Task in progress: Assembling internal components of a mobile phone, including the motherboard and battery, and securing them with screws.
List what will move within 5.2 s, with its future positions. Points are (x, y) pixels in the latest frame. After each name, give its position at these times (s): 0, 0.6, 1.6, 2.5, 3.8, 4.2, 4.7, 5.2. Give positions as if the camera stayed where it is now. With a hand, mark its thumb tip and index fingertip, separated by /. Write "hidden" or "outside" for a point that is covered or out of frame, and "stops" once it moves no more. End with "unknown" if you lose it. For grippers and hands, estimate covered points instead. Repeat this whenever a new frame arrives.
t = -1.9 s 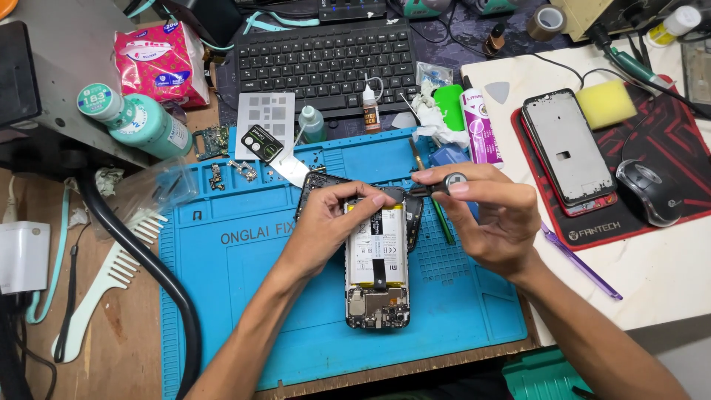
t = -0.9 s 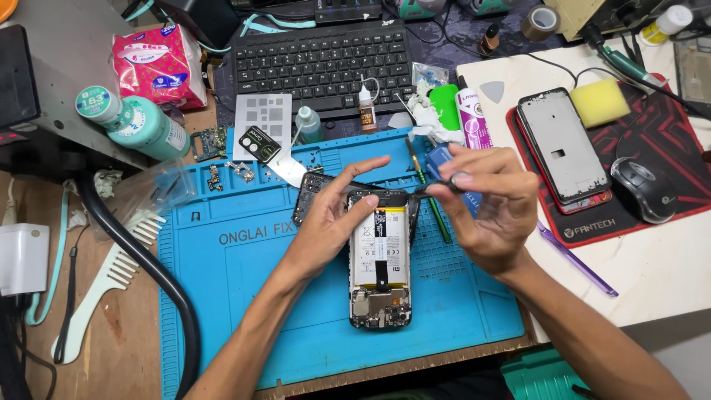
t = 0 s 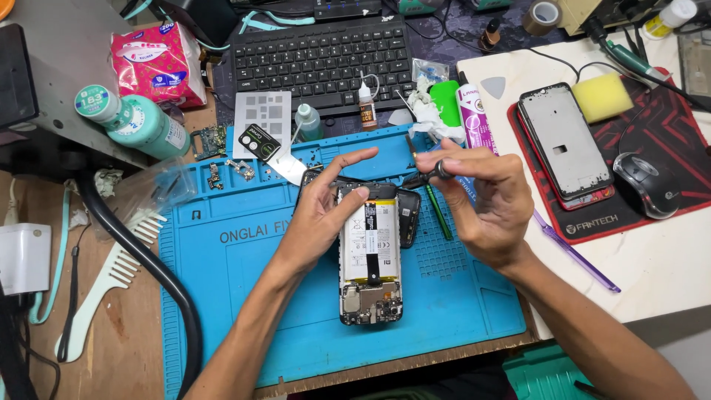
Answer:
opened phone with exposed battery: (369, 253) (364, 249) (363, 240) (367, 250) stops
black precision screwdriver: (422, 178) (422, 180) (419, 178) (424, 170) (373, 171) (367, 175) stops
left hand: (368, 187)/(377, 151) (364, 184)/(371, 151) (358, 177)/(369, 184) (374, 191)/(377, 195) (343, 187)/(359, 147) (349, 189)/(361, 149) stops
right hand: (437, 179)/(454, 167) (436, 185)/(457, 173) (426, 178)/(435, 160) (446, 164)/(478, 156) (382, 174)/(398, 159) (371, 174)/(382, 161) (371, 170)/(380, 159) (371, 167)/(386, 157)

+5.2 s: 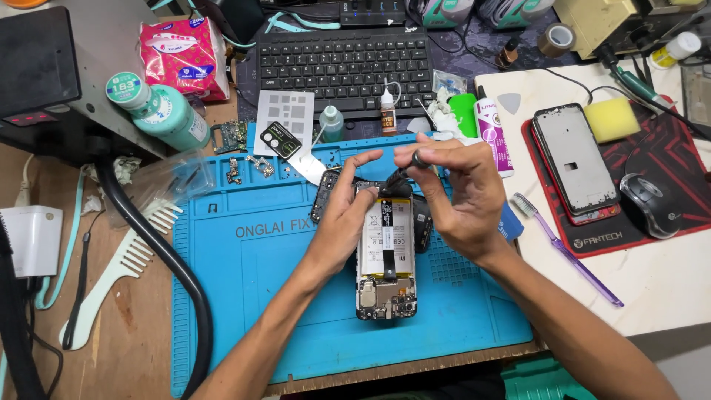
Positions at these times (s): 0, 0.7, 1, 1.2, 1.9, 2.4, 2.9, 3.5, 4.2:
opened phone with exposed battery: (386, 251) (370, 267) (363, 292) (362, 290) (366, 291) (366, 291) (378, 267) (369, 251) (363, 251)
black precision screwdriver: (400, 174) (424, 155) (444, 164) (440, 171) (440, 173) (453, 166) (457, 170) (471, 160) (484, 103)
left hand: (374, 195)/(385, 154) (378, 207)/(401, 175) (388, 227)/(415, 206) (388, 223)/(408, 202) (395, 226)/(417, 204) (389, 221)/(413, 203) (401, 208)/(414, 216) (404, 206)/(401, 207) (392, 193)/(400, 189)
right hand: (404, 170)/(422, 162) (428, 148)/(450, 119) (453, 151)/(469, 126) (444, 164)/(455, 137) (443, 167)/(450, 141) (461, 156)/(474, 129) (470, 153)/(490, 124) (486, 146)/(507, 122) (493, 107)/(482, 78)

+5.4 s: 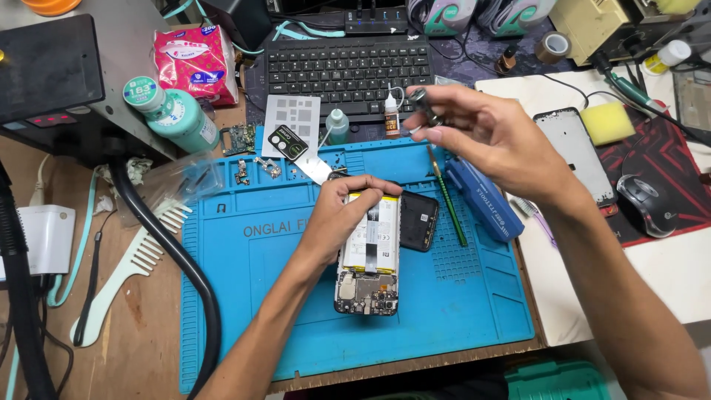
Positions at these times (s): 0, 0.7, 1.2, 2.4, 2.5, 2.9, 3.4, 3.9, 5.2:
opened phone with exposed battery: (370, 247) (376, 252) (373, 241) (392, 258) (394, 259) (393, 264) (396, 267) (397, 267) (376, 250)
black precision screwdriver: (428, 113) (436, 155) (440, 153) (427, 188) (427, 189) (420, 186) (422, 189) (421, 186) (439, 190)
left hand: (380, 191)/(401, 195) (409, 201)/(410, 200) (390, 177)/(395, 183) (408, 203)/(413, 153) (407, 203)/(415, 153) (405, 204)/(412, 156) (413, 209)/(419, 160) (412, 206)/(419, 158) (391, 199)/(384, 157)
right hand: (428, 136)/(412, 95) (437, 152)/(443, 129) (445, 155)/(464, 140) (422, 197)/(458, 184) (420, 197)/(456, 184) (416, 199)/(448, 180) (417, 195)/(438, 183) (426, 187)/(442, 177) (404, 205)/(393, 185)

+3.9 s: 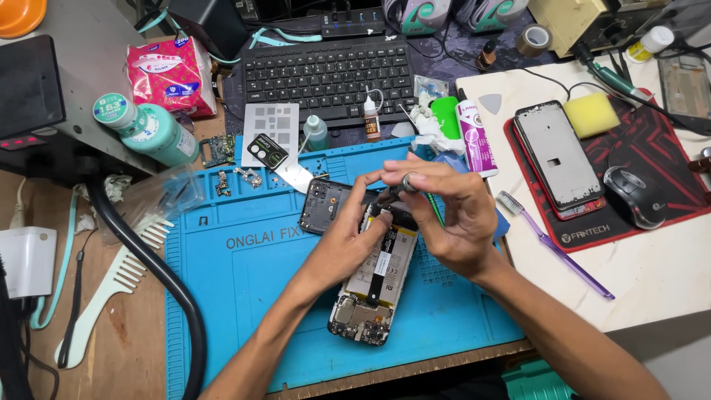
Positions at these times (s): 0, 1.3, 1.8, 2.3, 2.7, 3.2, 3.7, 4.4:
opened phone with exposed battery: (377, 276) (355, 258) (356, 142) (328, 152) (316, 158) (243, 201) (256, 210) (257, 215)
black precision screwdriver: (392, 193) (417, 194) (442, 153) (413, 189) (404, 190) (360, 208) (329, 197) (330, 207)
left hand: (389, 212)/(394, 163) (367, 206)/(362, 163) (266, 148)/(310, 127) (308, 158)/(299, 128) (297, 153)/(293, 132) (228, 183)/(232, 162) (245, 197)/(249, 171) (245, 199)/(253, 178)
right hand: (398, 194)/(411, 183) (380, 212)/(370, 191) (419, 158)/(419, 144) (372, 203)/(382, 185) (379, 198)/(377, 196) (344, 227)/(338, 198) (314, 234)/(328, 191) (314, 231)/(329, 198)

